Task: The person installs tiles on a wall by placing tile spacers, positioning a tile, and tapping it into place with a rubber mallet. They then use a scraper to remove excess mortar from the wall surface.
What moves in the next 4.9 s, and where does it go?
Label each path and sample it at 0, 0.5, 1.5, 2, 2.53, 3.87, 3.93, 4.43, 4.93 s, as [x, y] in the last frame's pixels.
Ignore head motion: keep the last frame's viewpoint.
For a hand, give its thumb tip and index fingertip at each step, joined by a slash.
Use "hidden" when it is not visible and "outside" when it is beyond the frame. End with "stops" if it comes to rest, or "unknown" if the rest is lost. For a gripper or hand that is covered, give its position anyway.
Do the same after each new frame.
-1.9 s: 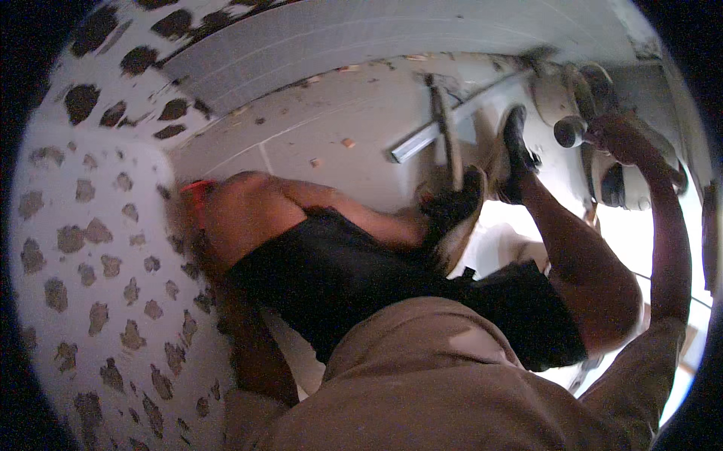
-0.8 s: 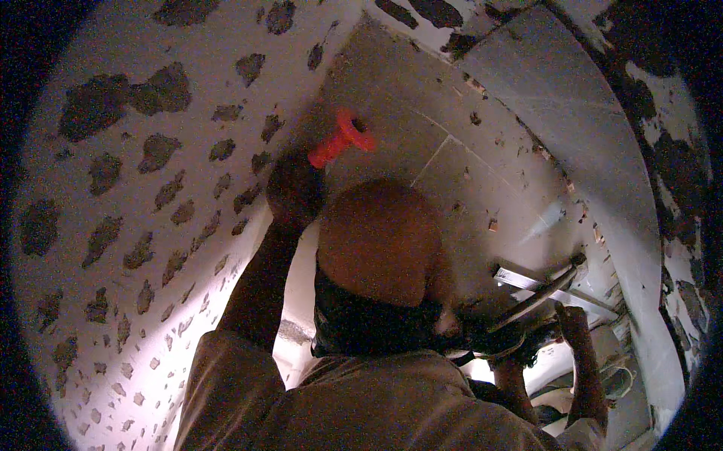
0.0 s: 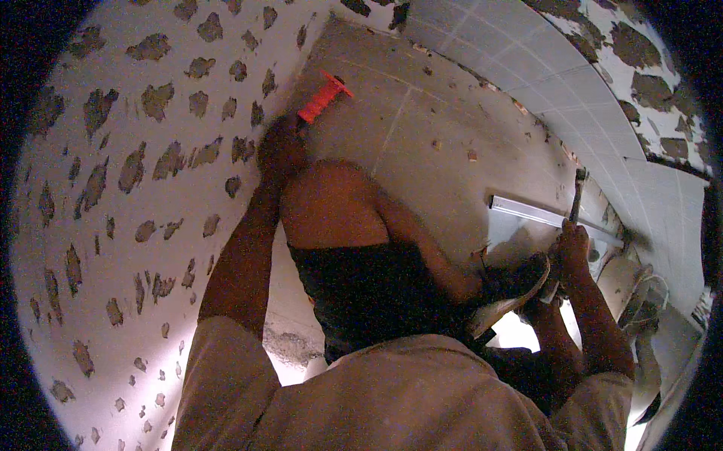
chisel with orange hand guard: [315, 106] [440, 120] [373, 111] [349, 76] [310, 71] [344, 85] [343, 82] [364, 76] [365, 76]
hatchet with wooden handle: [574, 214] [565, 157] [457, 148] [451, 196] [329, 188] [321, 197] [320, 195] [355, 188] [387, 170]
left hand: [305, 136]/[305, 123] [366, 146]/[379, 126] [367, 87]/[377, 94] [370, 62]/[373, 64] [326, 61]/[335, 63] [348, 78]/[355, 79] [350, 71]/[356, 72] [370, 58]/[372, 58] [364, 47]/[373, 52]
right hand: [558, 227]/[560, 228] [524, 181]/[527, 152] [457, 202]/[470, 181] [451, 244]/[462, 225] [345, 241]/[358, 217] [325, 247]/[339, 215] [333, 241]/[351, 220] [398, 221]/[405, 195] [433, 194]/[435, 173]

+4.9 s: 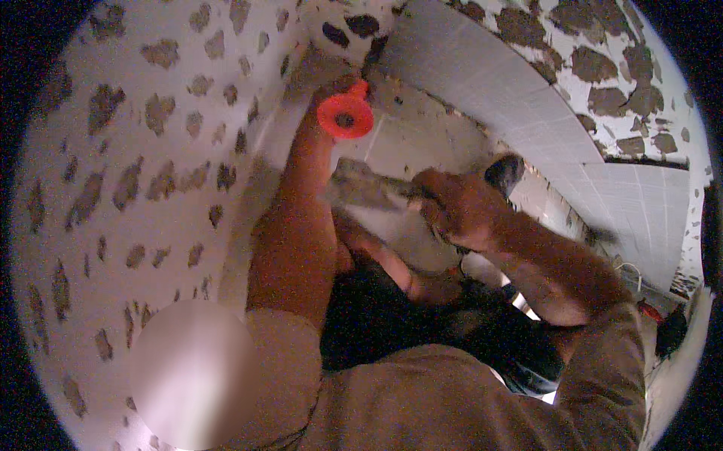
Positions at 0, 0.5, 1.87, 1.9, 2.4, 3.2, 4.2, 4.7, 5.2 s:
chisel with orange hand guard: [351, 104] [347, 108] [374, 108] [374, 107] [372, 107] [391, 99] [395, 92] [401, 84] [387, 99]
hatchet with wooden handle: [384, 188] [462, 214] [387, 230] [387, 238] [384, 170] [410, 219] [448, 179] [438, 123] [518, 194]
left hand: [352, 76]/[359, 81] [361, 92]/[361, 94] [377, 78]/[373, 84] [376, 78]/[372, 83] [372, 79]/[371, 82] [391, 78]/[390, 78] [398, 69]/[398, 74] [400, 70]/[401, 76] [389, 76]/[391, 81]
right hand: [422, 210]/[421, 191] [485, 249]/[482, 235] [421, 216]/[424, 187] [420, 222]/[421, 194] [417, 194]/[434, 174] [429, 215]/[442, 189] [439, 180]/[444, 166] [453, 163]/[459, 145] [470, 193]/[469, 175]

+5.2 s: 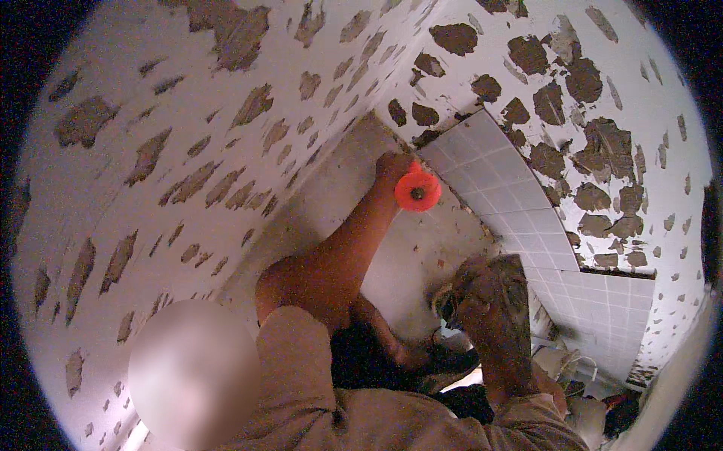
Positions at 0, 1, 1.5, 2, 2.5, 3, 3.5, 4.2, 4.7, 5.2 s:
chisel with orange hand guard: [417, 182] [408, 181] [411, 179] [417, 175] [431, 172] [438, 167] [438, 173] [442, 158] [394, 189] [396, 183]
hatchet with wooden handle: [503, 288] [429, 252] [426, 275] [424, 237] [480, 279] [462, 207] [508, 283] [513, 242] [472, 261] [446, 259]
left hand: [425, 162]/[425, 167] [417, 163]/[413, 167] [420, 163]/[417, 167] [421, 167]/[417, 172] [432, 165]/[428, 167] [431, 168]/[428, 168] [432, 167]/[428, 164] [428, 165]/[424, 159] [394, 183]/[392, 175] [403, 171]/[409, 171]
right hand: [464, 280]/[466, 265] [438, 278]/[457, 258] [426, 282]/[440, 256] [435, 271]/[443, 251] [445, 259]/[456, 246] [450, 244]/[457, 240] [446, 271]/[454, 264] [455, 238]/[452, 245] [459, 296]/[448, 299] [426, 300]/[437, 305]

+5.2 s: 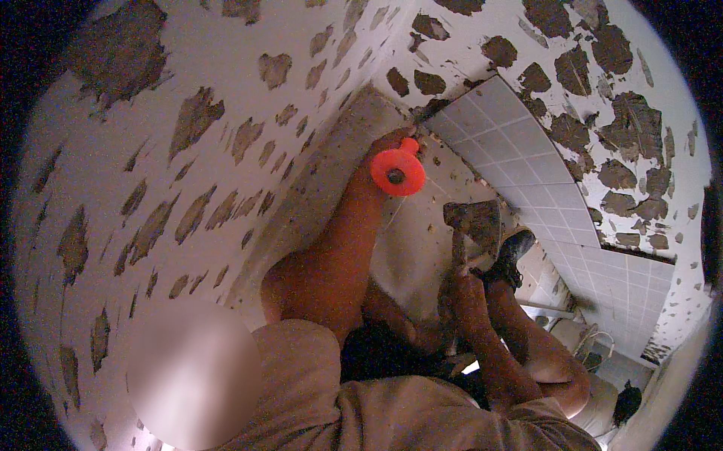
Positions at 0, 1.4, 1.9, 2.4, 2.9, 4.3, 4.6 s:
chisel with orange hand guard: [403, 158] [387, 135] [394, 136] [390, 143] [410, 130] [395, 154] [393, 151]
hatchet with wooden handle: [462, 237] [384, 207] [400, 176] [379, 204] [422, 206] [499, 197] [483, 227]
left hand: [410, 144]/[416, 143] [396, 119]/[400, 114] [393, 119]/[401, 113] [385, 127]/[397, 124] [410, 115]/[417, 117] [390, 120]/[401, 124] [390, 126]/[400, 129]
right hand: [443, 282]/[454, 285] [407, 239]/[421, 221] [413, 213]/[432, 219] [399, 248]/[414, 239] [422, 221]/[434, 218] [481, 255]/[475, 261] [478, 265]/[467, 281]

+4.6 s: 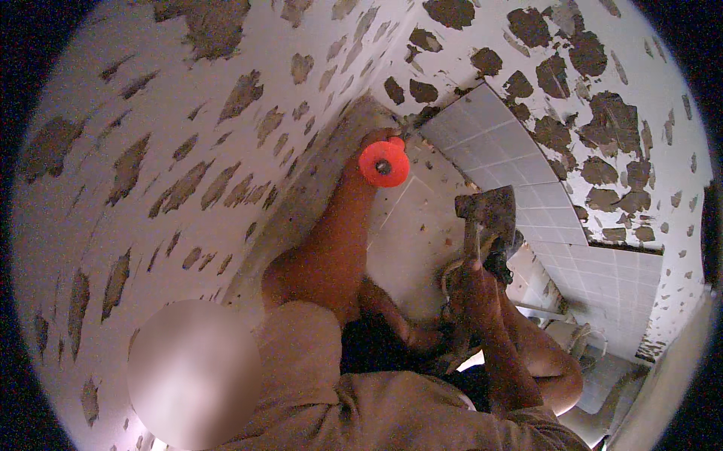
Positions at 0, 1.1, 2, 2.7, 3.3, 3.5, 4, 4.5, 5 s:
chisel with orange hand guard: [389, 156] [379, 148] [384, 148] [421, 171] [410, 168] [406, 180] [404, 171] [405, 166] [395, 158]
hatchet with wooden handle: [474, 225] [368, 200] [361, 204] [467, 264] [449, 262] [457, 263] [469, 245] [447, 253] [424, 241]
left hand: [387, 131]/[396, 135] [370, 134]/[382, 136] [374, 134]/[387, 137] [409, 129]/[406, 129] [406, 124]/[404, 123] [400, 132]/[398, 139] [408, 141]/[417, 150] [412, 137]/[418, 144] [405, 130]/[410, 136]
right hand: [470, 262]/[460, 279] [395, 228]/[413, 219] [388, 245]/[405, 225] [462, 296]/[454, 307] [454, 292]/[445, 312] [456, 292]/[445, 302] [471, 278]/[455, 284] [445, 289]/[445, 279] [438, 276]/[441, 262]

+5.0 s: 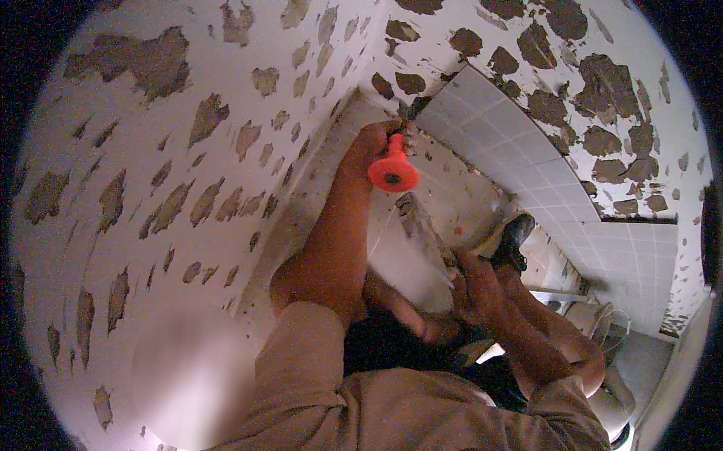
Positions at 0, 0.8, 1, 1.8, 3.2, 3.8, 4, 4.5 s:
chisel with orange hand guard: [394, 153] [398, 153] [378, 155] [401, 152] [428, 136] [430, 124] [425, 128] [432, 118]
hatchet with wooden handle: [428, 235] [408, 207] [382, 292] [409, 209] [527, 240] [545, 215] [455, 150] [573, 218]
left hand: [401, 124]/[407, 129] [406, 123]/[408, 130] [386, 118]/[389, 123] [401, 117]/[406, 123] [413, 105]/[419, 109] [409, 100]/[415, 105] [414, 102]/[420, 107] [415, 94]/[421, 100]
right hand: [444, 269]/[448, 254] [438, 247]/[454, 227] [419, 279]/[424, 253] [438, 238]/[453, 224] [456, 214]/[465, 210] [458, 228]/[457, 228] [450, 200]/[457, 206] [491, 220]/[479, 206]

